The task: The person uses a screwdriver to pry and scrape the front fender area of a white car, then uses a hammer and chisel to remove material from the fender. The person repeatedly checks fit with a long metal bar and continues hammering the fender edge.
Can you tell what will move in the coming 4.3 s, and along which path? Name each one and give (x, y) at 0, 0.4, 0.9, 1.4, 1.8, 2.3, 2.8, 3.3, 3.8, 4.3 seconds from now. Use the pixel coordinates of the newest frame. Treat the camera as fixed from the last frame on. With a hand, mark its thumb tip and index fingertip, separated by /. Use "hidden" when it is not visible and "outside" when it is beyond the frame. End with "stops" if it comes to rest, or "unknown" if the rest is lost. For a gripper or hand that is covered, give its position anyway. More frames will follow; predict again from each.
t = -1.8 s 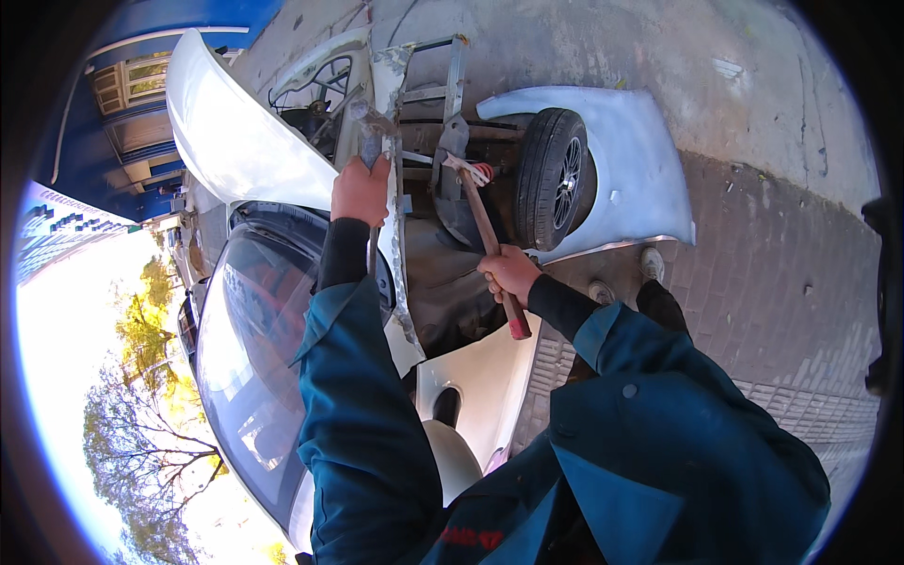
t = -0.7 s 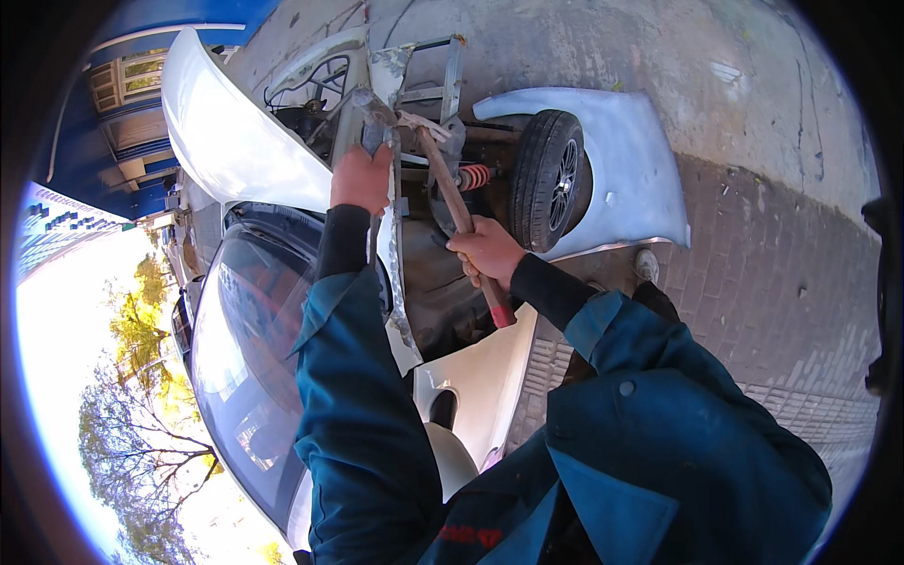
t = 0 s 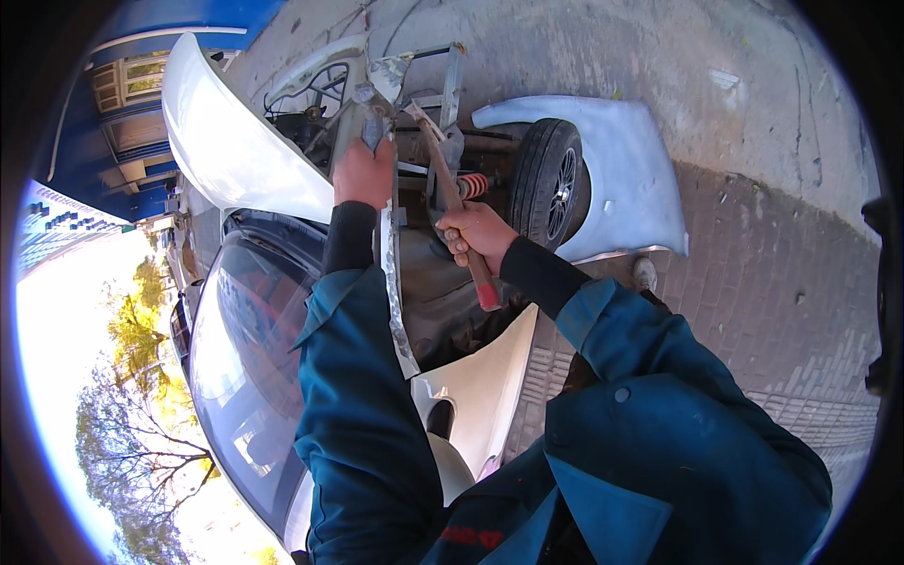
claw hammer with red-tipped wooden handle: (451, 195) (460, 215) (457, 229) (449, 220) (468, 220) (478, 226) (474, 219) (456, 205) (465, 196) (464, 189)
small hammer with steel handle: (373, 136) (369, 123) (371, 122) (376, 122) (369, 121) (367, 119) (369, 120) (372, 121) (370, 115) (374, 109)
left hand: (387, 140)/(372, 160) (385, 128)/(374, 153) (385, 128)/(371, 153) (392, 126)/(376, 151) (385, 126)/(374, 153) (382, 126)/(370, 150) (382, 127)/(368, 151) (386, 125)/(371, 150) (384, 119)/(374, 145) (393, 120)/(380, 146)
right hand: (445, 228)/(453, 228) (447, 240)/(454, 241) (442, 254)/(452, 256) (436, 249)/(443, 252) (450, 247)/(458, 250) (458, 248)/(466, 251) (451, 240)/(460, 246) (445, 238)/(454, 239) (462, 229)/(471, 229) (466, 230)/(475, 228)

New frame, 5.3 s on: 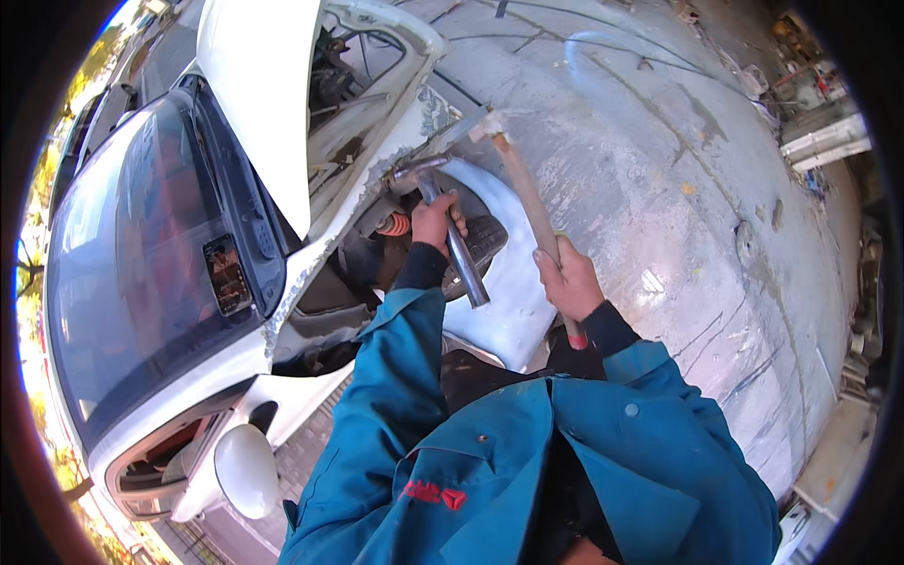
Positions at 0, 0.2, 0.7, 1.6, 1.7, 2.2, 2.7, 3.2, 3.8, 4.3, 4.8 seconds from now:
claw hammer with red-tipped wooden handle: (537, 216) (521, 192) (504, 196) (520, 177) (503, 192) (521, 182) (513, 190) (492, 202) (471, 217) (461, 224) (493, 216)
small hammer with steel handle: (449, 230) (454, 222) (457, 219) (445, 216) (445, 215) (443, 215) (441, 218) (439, 224) (425, 256) (425, 257) (434, 251)
left hand: (456, 191)/(451, 201) (452, 181)/(448, 192) (458, 183)/(453, 192) (453, 181)/(444, 187) (452, 181)/(443, 187) (451, 182)/(442, 187) (450, 185)/(441, 190) (448, 191)/(440, 195) (428, 222)/(419, 229) (427, 221)/(420, 230) (435, 218)/(428, 228)
right hand: (537, 255)/(547, 258) (527, 229)/(541, 229) (517, 222)/(532, 217) (517, 220)/(532, 218) (514, 226)/(530, 225) (514, 226)/(528, 224) (512, 231)/(526, 229) (505, 235)/(519, 233) (491, 255)/(504, 246) (488, 260)/(498, 247) (493, 262)/(504, 248)

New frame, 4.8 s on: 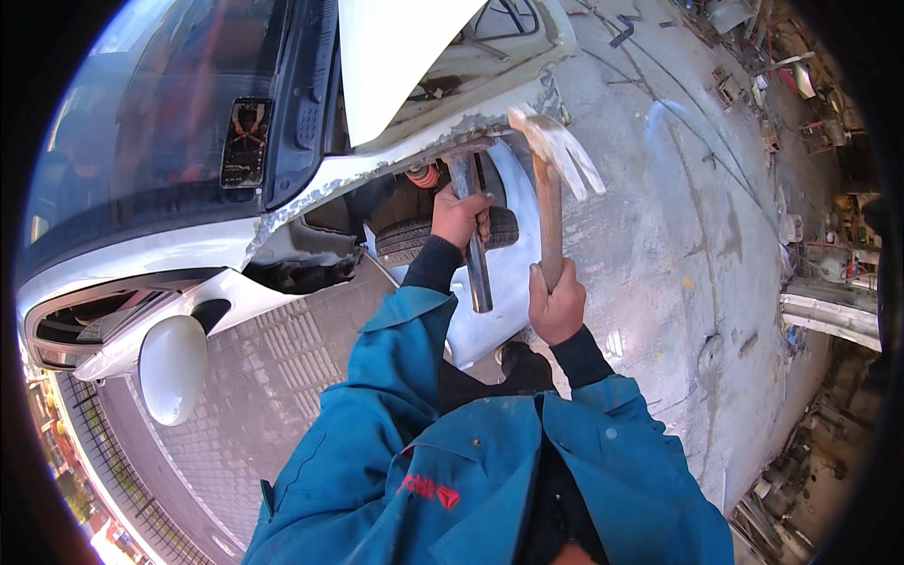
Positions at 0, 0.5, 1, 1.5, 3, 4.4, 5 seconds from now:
claw hammer with red-tipped wooden handle: (549, 226) (540, 215) (556, 215) (517, 249) (395, 306) (373, 332) (357, 343)
small hammer with steel handle: (472, 226) (475, 217) (468, 218) (417, 256) (326, 399) (318, 445) (314, 440)
left hand: (490, 196)/(478, 202) (497, 186)/(485, 187) (490, 188)/(479, 193) (435, 234)/(425, 238) (338, 399)/(332, 405) (329, 453)/(320, 455) (324, 448)/(317, 449)
right hand: (527, 268)/(542, 260) (537, 255)/(550, 253) (537, 254)/(547, 253) (514, 289)/(522, 291) (386, 310)/(396, 319) (357, 327)/(363, 336) (337, 336)/(342, 344)

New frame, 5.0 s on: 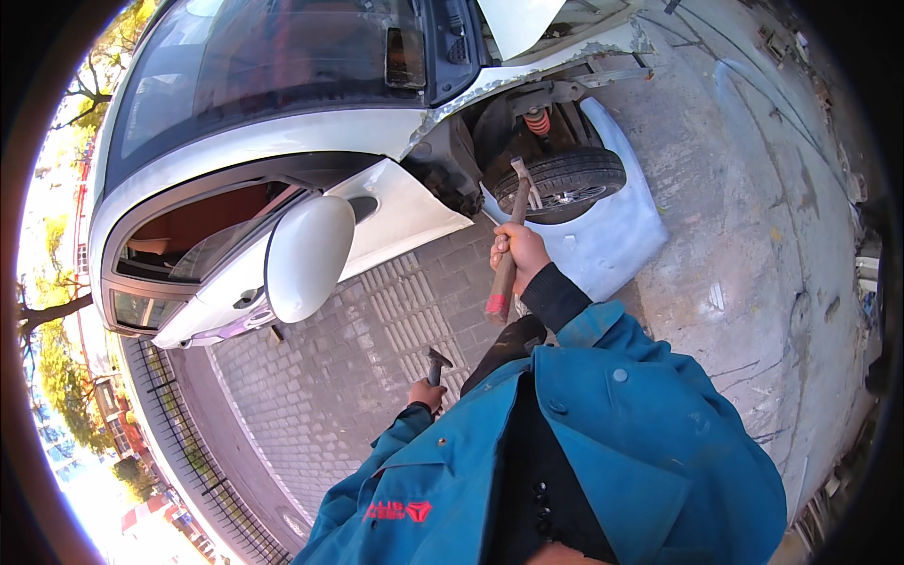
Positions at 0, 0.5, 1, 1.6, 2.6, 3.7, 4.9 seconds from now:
claw hammer with red-tipped wooden handle: (513, 233) (520, 239) (511, 240) (475, 222) (467, 227) (495, 240) (533, 193)
right hand: (492, 227)/(497, 234) (493, 233)/(498, 239) (488, 234)/(493, 239) (469, 232)/(475, 237) (452, 245)/(458, 249) (481, 243)/(486, 250) (524, 198)/(527, 206)

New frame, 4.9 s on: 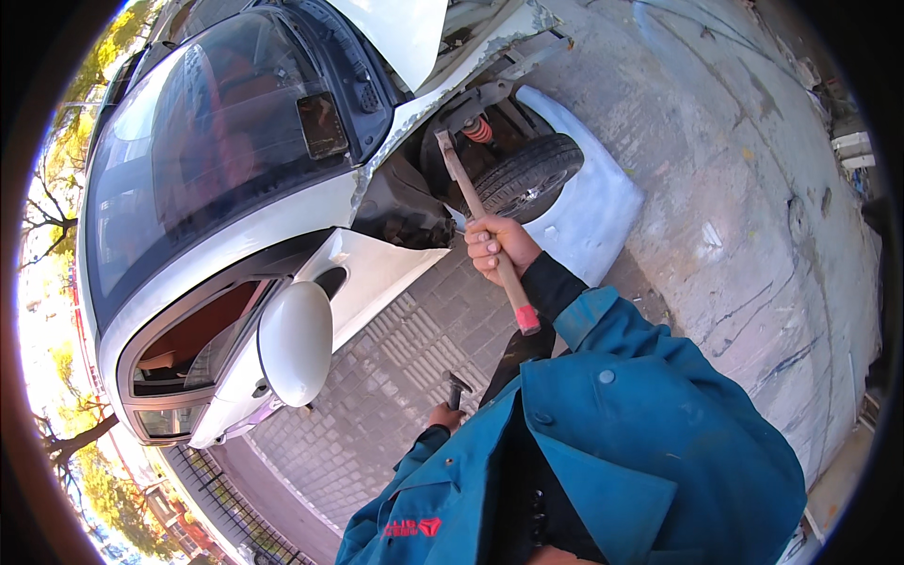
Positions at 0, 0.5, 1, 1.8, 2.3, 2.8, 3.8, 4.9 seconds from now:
claw hammer with red-tipped wooden handle: (480, 218) (495, 212) (514, 173) (674, 290) (698, 270) (678, 291) (668, 300) (686, 314)
small hammer with steel handle: (453, 403) (450, 394) (448, 390) (488, 390) (573, 333) (632, 298) (649, 279) (649, 279)
pale blue car fender panel: (589, 209) (589, 209) (589, 209) (589, 209) (589, 209) (589, 209) (603, 215) (616, 184)
left hand: (464, 410)/(453, 411) (462, 404)/(450, 404) (459, 401)/(448, 402) (499, 387)/(490, 393) (582, 338)/(570, 344) (621, 319)/(616, 319) (599, 281)/(587, 277) (593, 255)/(589, 259)
right hand: (476, 223)/(481, 230) (483, 221)/(489, 224) (504, 182)/(520, 193) (672, 272)/(673, 277) (690, 298)/(697, 301) (625, 289)/(624, 297) (668, 307)/(671, 305) (681, 286)/(685, 288)

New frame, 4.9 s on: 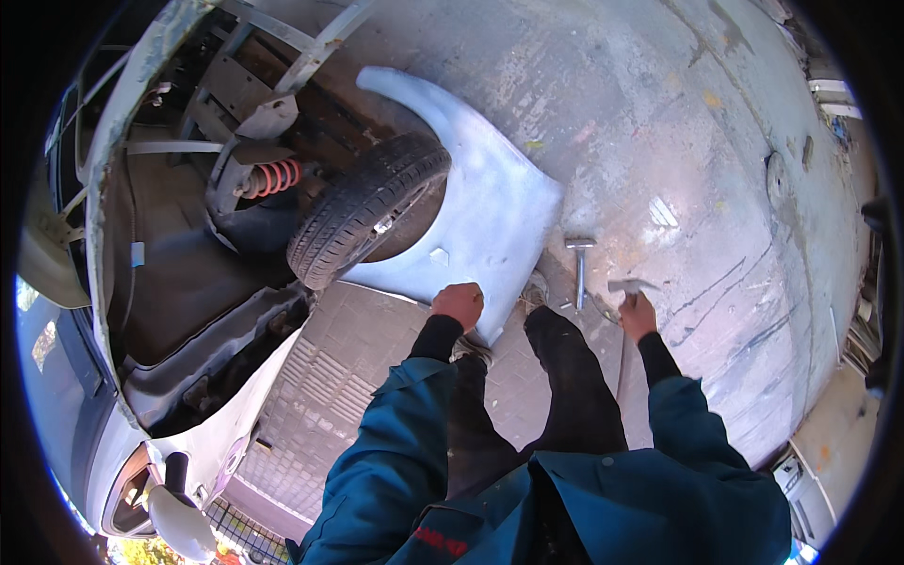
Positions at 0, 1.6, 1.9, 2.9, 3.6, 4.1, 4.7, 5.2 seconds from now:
claw hammer with red-tipped wooden handle: (626, 346) (571, 321) (578, 323) (545, 358) (531, 295) (523, 219) (491, 154) (414, 99)
pale blue car fender panel: (487, 212) (462, 271) (460, 271) (376, 429) (277, 411) (135, 363) (181, 282) (113, 290)
left hand: (479, 301)/(476, 303) (489, 404)/(474, 386) (501, 411)/(487, 391) (377, 429)/(376, 426) (301, 406)/(298, 403) (232, 364)/(235, 363) (230, 369)/(231, 373) (192, 387)/(196, 390)
right hand: (620, 303)/(626, 303) (551, 278)/(557, 281) (557, 263)/(567, 265) (486, 263)/(498, 275) (460, 205)/(483, 225) (494, 111)/(512, 118) (453, 98)/(452, 96) (401, 47)/(401, 50)

